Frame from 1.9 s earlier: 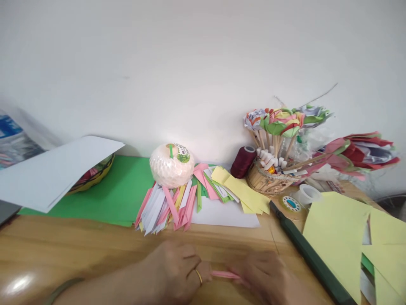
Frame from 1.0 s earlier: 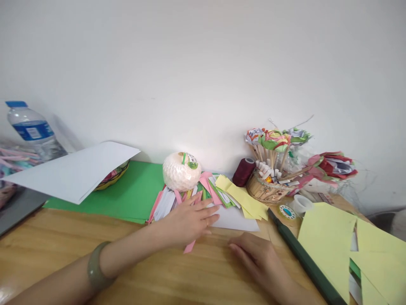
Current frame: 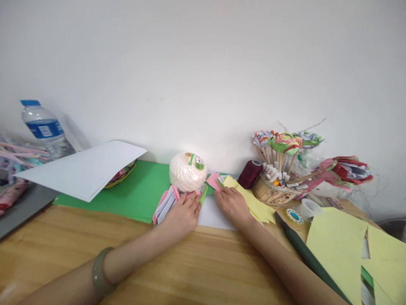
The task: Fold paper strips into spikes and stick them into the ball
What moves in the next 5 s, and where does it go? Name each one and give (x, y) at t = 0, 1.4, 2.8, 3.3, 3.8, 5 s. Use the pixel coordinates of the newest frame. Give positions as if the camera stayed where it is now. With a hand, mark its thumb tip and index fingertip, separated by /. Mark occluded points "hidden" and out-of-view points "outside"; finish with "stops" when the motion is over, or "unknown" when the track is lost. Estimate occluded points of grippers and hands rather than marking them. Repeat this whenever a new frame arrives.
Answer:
left hand: (197, 212)/(200, 203) (221, 279)/(218, 275) (209, 248)/(211, 263) (210, 248)/(210, 264) (221, 263)/(212, 260) (184, 263)/(210, 262)
right hand: (212, 199)/(214, 194) (256, 271)/(249, 276) (251, 257)/(256, 270) (251, 259)/(257, 271) (259, 267)/(246, 257) (238, 291)/(224, 270)

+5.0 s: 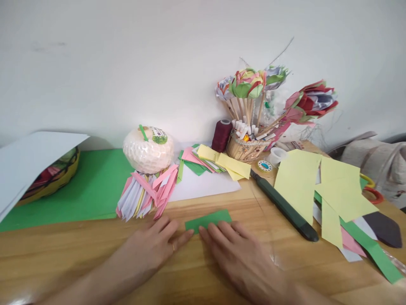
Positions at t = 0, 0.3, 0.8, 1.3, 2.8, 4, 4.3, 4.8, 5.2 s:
small green paper strip: (208, 223) (207, 222) (207, 219) (204, 220) (191, 235) (195, 241) (195, 239) (196, 240) (194, 233)
left hand: (166, 238)/(191, 229) (166, 238)/(192, 229) (186, 225)/(199, 218) (199, 226)/(209, 213) (164, 289)/(192, 264) (179, 290)/(193, 264) (184, 286)/(195, 260) (185, 286)/(193, 260) (178, 252)/(185, 240)
right hand: (217, 245)/(203, 232) (243, 233)/(228, 225) (226, 222)/(224, 221) (211, 270)/(204, 242) (216, 265)/(193, 259) (200, 253)/(204, 265) (201, 252)/(204, 264) (204, 255)/(197, 261) (203, 267)/(188, 250)

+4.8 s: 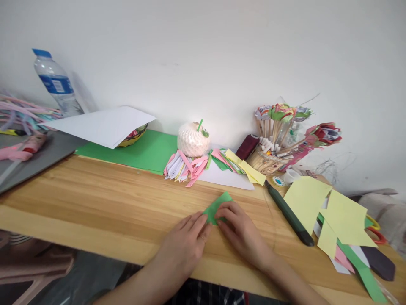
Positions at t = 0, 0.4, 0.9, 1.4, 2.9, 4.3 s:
small green paper strip: (217, 209) (216, 205) (226, 217) (224, 218) (223, 220) (221, 201)
left hand: (203, 236)/(210, 224) (201, 214)/(207, 209) (215, 206)/(212, 203) (215, 203)/(215, 202) (216, 200)/(216, 199) (211, 212)/(208, 218)
right hand: (222, 220)/(216, 222) (219, 228)/(208, 215) (225, 197)/(222, 198) (224, 200)/(222, 192) (224, 205)/(217, 203) (224, 211)/(222, 216)

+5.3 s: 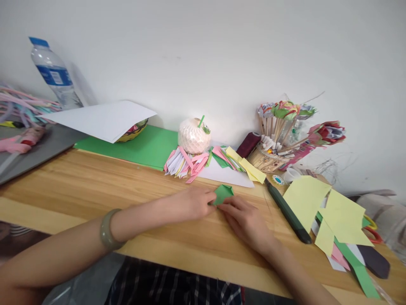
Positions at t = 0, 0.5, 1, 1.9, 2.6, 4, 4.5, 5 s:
small green paper strip: (221, 196) (221, 203) (223, 212) (219, 216) (220, 216) (221, 198) stops
left hand: (214, 207)/(211, 210) (209, 203)/(207, 204) (209, 203)/(213, 207) (209, 202)/(213, 203) (207, 201)/(212, 206) (211, 200)/(205, 204) (209, 198)/(204, 204) (207, 202)/(207, 202)
right hand: (226, 210)/(217, 209) (224, 226)/(212, 217) (225, 194)/(221, 196) (222, 202)/(218, 206) (226, 203)/(215, 199) (236, 206)/(230, 197) (233, 208)/(229, 201) (232, 205)/(229, 208)

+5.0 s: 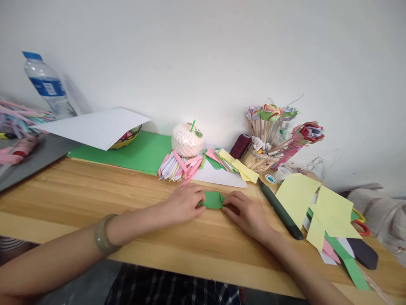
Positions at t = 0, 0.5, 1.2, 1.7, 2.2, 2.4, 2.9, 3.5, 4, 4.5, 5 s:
small green paper strip: (212, 200) (213, 198) (212, 197) (211, 198) (212, 198) (210, 198) (212, 202) (211, 214) stops
left hand: (201, 204)/(202, 204) (203, 197)/(202, 201) (201, 197)/(200, 202) (200, 198)/(208, 199) (205, 204)/(201, 202) (202, 203)/(199, 200) (199, 199)/(198, 201) (208, 209)/(213, 202) (201, 210)/(201, 213) (205, 218)/(199, 217) (203, 217)/(200, 220)
right hand: (225, 205)/(223, 208) (223, 199)/(224, 206) (224, 201)/(225, 205) (223, 201)/(222, 202) (223, 202)/(223, 201) (224, 202)/(223, 201) (222, 222)/(216, 212) (225, 212)/(216, 206) (226, 215)/(218, 211) (227, 215)/(219, 212) (228, 215)/(221, 214)

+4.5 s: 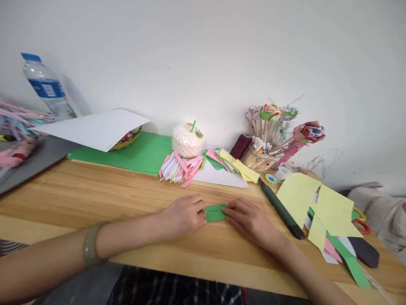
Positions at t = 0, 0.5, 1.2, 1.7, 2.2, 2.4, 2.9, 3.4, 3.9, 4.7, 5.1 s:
left hand: (206, 219)/(200, 217) (205, 218)/(201, 221) (203, 213)/(202, 216) (203, 210)/(202, 215) (205, 213)/(209, 212) (209, 214)/(204, 218) (199, 221)/(200, 222) (199, 220)/(211, 216) (194, 222)/(209, 217) (200, 222)/(207, 220) (209, 215)/(203, 218)
right hand: (228, 216)/(220, 213) (230, 215)/(222, 214) (226, 210)/(226, 217) (226, 209)/(226, 215) (226, 209)/(227, 213) (225, 211)/(221, 208) (211, 252)/(205, 212) (212, 253)/(206, 212) (213, 250)/(209, 210) (233, 219)/(224, 209) (222, 213)/(216, 215)

